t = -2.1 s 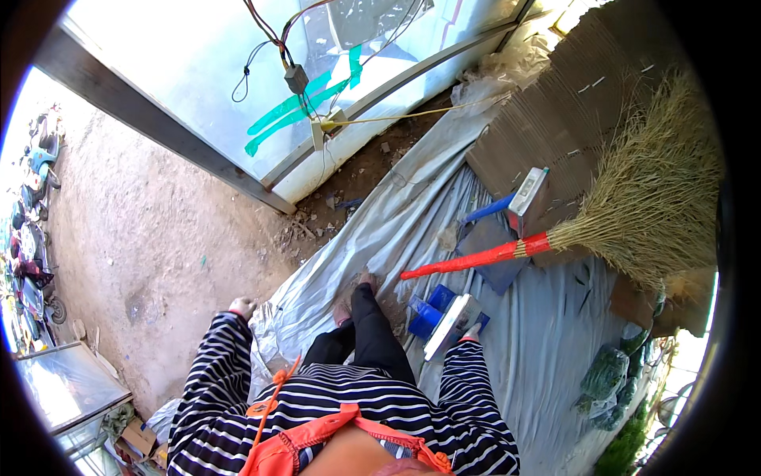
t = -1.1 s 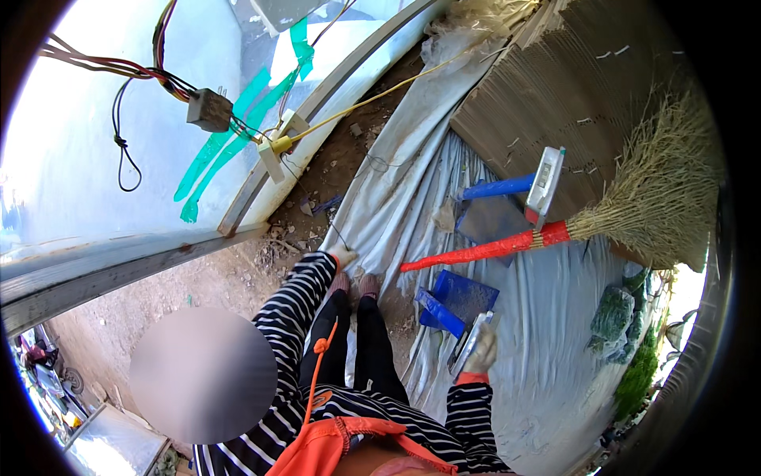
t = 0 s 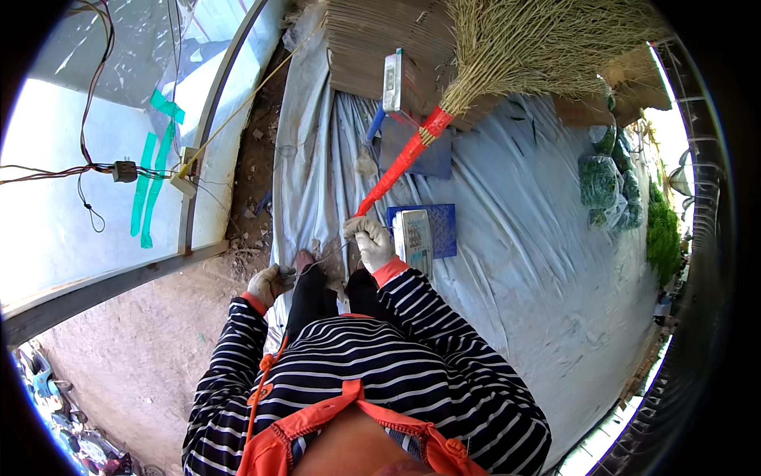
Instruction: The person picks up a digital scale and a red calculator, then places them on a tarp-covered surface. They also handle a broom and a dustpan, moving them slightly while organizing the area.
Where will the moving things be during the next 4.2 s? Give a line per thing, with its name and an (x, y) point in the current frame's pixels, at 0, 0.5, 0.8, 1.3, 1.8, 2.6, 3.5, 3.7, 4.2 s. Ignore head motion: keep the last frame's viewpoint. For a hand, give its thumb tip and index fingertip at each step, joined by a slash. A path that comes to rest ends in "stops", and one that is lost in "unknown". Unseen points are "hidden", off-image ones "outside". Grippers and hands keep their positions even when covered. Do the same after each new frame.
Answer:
left hand: (275, 264)/(288, 270) (222, 261)/(224, 260) (251, 204)/(248, 205) (216, 178)/(206, 191) (207, 180)/(210, 178) (250, 211)/(258, 210) (308, 241)/(316, 242) (294, 251)/(299, 251) (231, 216)/(216, 216)
right hand: (357, 232)/(350, 233) (372, 269)/(365, 265) (378, 261)/(375, 261) (344, 254)/(341, 256) (351, 259)/(348, 260) (356, 257)/(353, 258) (350, 264)/(348, 264) (351, 264)/(348, 265) (338, 261)/(336, 261)

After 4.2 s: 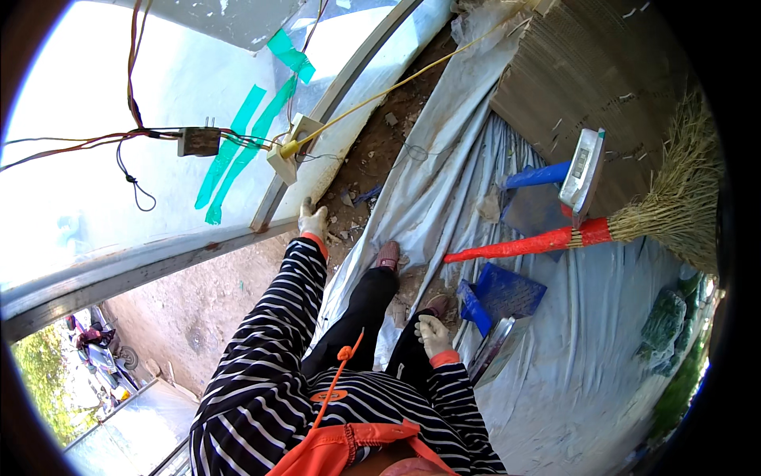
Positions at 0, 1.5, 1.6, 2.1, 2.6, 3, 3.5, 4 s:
black power adapter with thin cord: hidden hidden hidden (302, 150) (319, 165) (333, 176) (349, 190) (405, 201)
left hand: (325, 209)/(307, 198) (365, 303)/(362, 296) (361, 292)/(355, 283) (298, 128)/(309, 116) (289, 138)/(309, 129) (285, 146)/(312, 132) (295, 133)/(320, 111) (367, 286)/(373, 272)
right hand: (422, 321)/(419, 318) (405, 283)/(402, 279) (395, 262)/(392, 257) (291, 149)/(301, 153) (288, 152)/(295, 154) (290, 152)/(295, 156) (339, 191)/(349, 194) (392, 195)/(397, 198)

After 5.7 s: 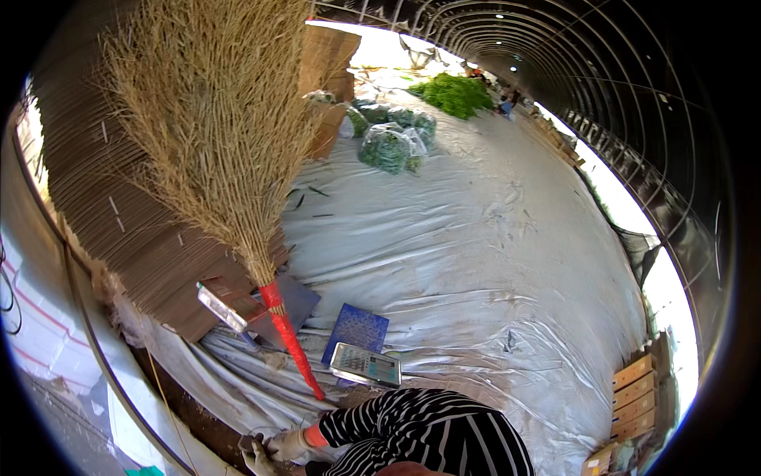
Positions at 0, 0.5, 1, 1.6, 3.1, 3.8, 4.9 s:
black power adapter with thin cord: hidden (263, 459) (280, 457) outside outside outside outside
left hand: (258, 440)/(253, 433) (266, 464)/(281, 464) outside outside outside outside outside
right hand: (276, 456)/(273, 453) (262, 457)/(263, 462) (262, 467)/(263, 465) outside outside unknown

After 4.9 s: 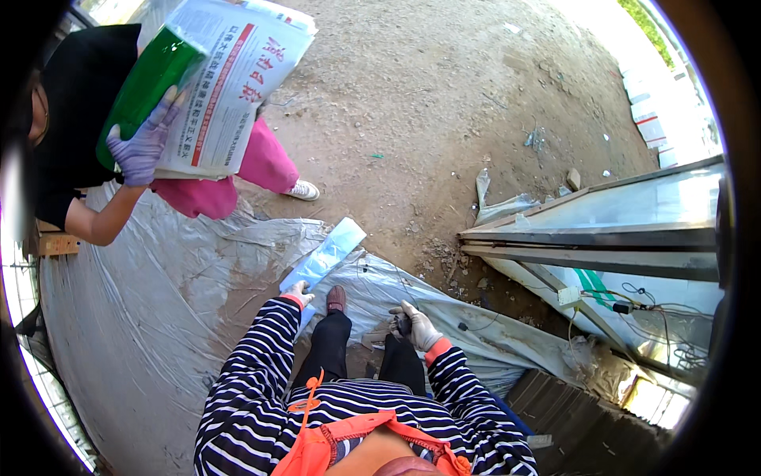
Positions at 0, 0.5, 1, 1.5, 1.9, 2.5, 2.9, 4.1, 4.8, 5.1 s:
black power adapter with thin cord: (403, 322) (455, 352) (522, 348) (576, 317) (577, 307) (581, 302) (580, 304) (581, 304) (577, 305) (585, 307)
folded pack of pale blue plastic bags: (321, 264) (392, 277) (436, 290) (426, 269) (413, 257) (410, 256) (403, 253) (344, 396) stops
left hand: (312, 293)/(306, 282) (411, 329)/(412, 318) (453, 333)/(455, 321) (459, 322)/(460, 315) (457, 314)/(458, 308) (465, 313)/(465, 308) (465, 312)/(466, 308) (573, 276)/(566, 281) (572, 280)/(564, 283) (578, 281)/(570, 282)
right hand: (402, 302)/(390, 308) (463, 347)/(454, 343) (522, 341)/(518, 339) (564, 302)/(562, 300) (564, 299)/(561, 297) (569, 295)/(563, 297) (567, 298)/(563, 301) (567, 296)/(563, 299) (565, 294)/(559, 296) (567, 294)/(574, 300)

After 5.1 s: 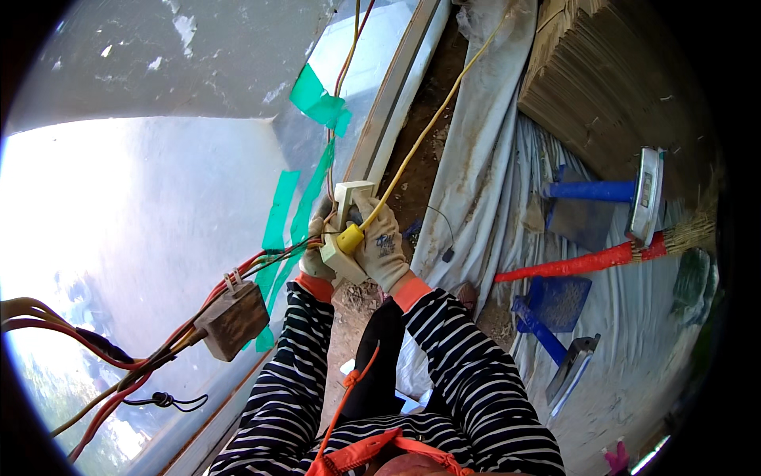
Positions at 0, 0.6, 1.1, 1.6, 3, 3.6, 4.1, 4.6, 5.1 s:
digital platform scale with blue base and silver display: (555, 331) (555, 331) (555, 331) (555, 331) (555, 331) (555, 331) (557, 322) (551, 332) (545, 352)
black power adapter with thin cord: (356, 214) hidden hidden hidden (371, 226) stops
left hand: (314, 220)/(331, 200) (328, 187)/(341, 179) (385, 242)/(391, 234) (458, 322)/(466, 315) (238, 258)/(250, 248) (529, 431)/(553, 412) (519, 387)/(525, 366) (508, 357)/(503, 360) (500, 387)/(502, 375)
right hand: (348, 227)/(360, 195) (354, 239)/(371, 203) (445, 315)/(457, 298) (455, 377)/(475, 338) (503, 429)/(506, 428) (531, 424)/(534, 414) (569, 360)/(601, 349) (573, 348)/(578, 341) (552, 407)/(577, 387)

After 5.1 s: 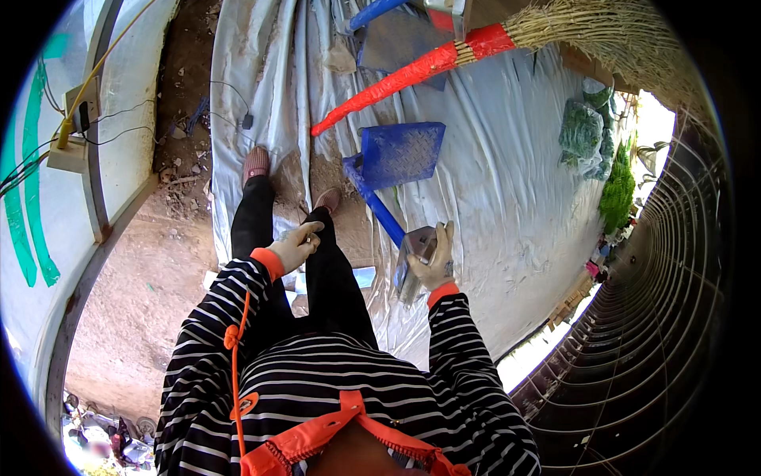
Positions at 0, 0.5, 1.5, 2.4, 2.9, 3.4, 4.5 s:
digital platform scale with blue base and silver display: (398, 196) (392, 199) (418, 186) (486, 137) (463, 178) (425, 220) (444, 189)
left hand: (317, 243)/(318, 228) (333, 257)/(336, 247) (389, 213)/(395, 197) (343, 231)/(346, 212) (352, 227)/(356, 209) (391, 227)/(393, 213) (509, 214)/(506, 208)
right hand: (411, 255)/(437, 225) (401, 284)/(431, 261) (461, 224)/(496, 192) (577, 177)/(576, 174) (544, 244)/(551, 239) (489, 298)/(503, 293) (542, 239)/(547, 228)

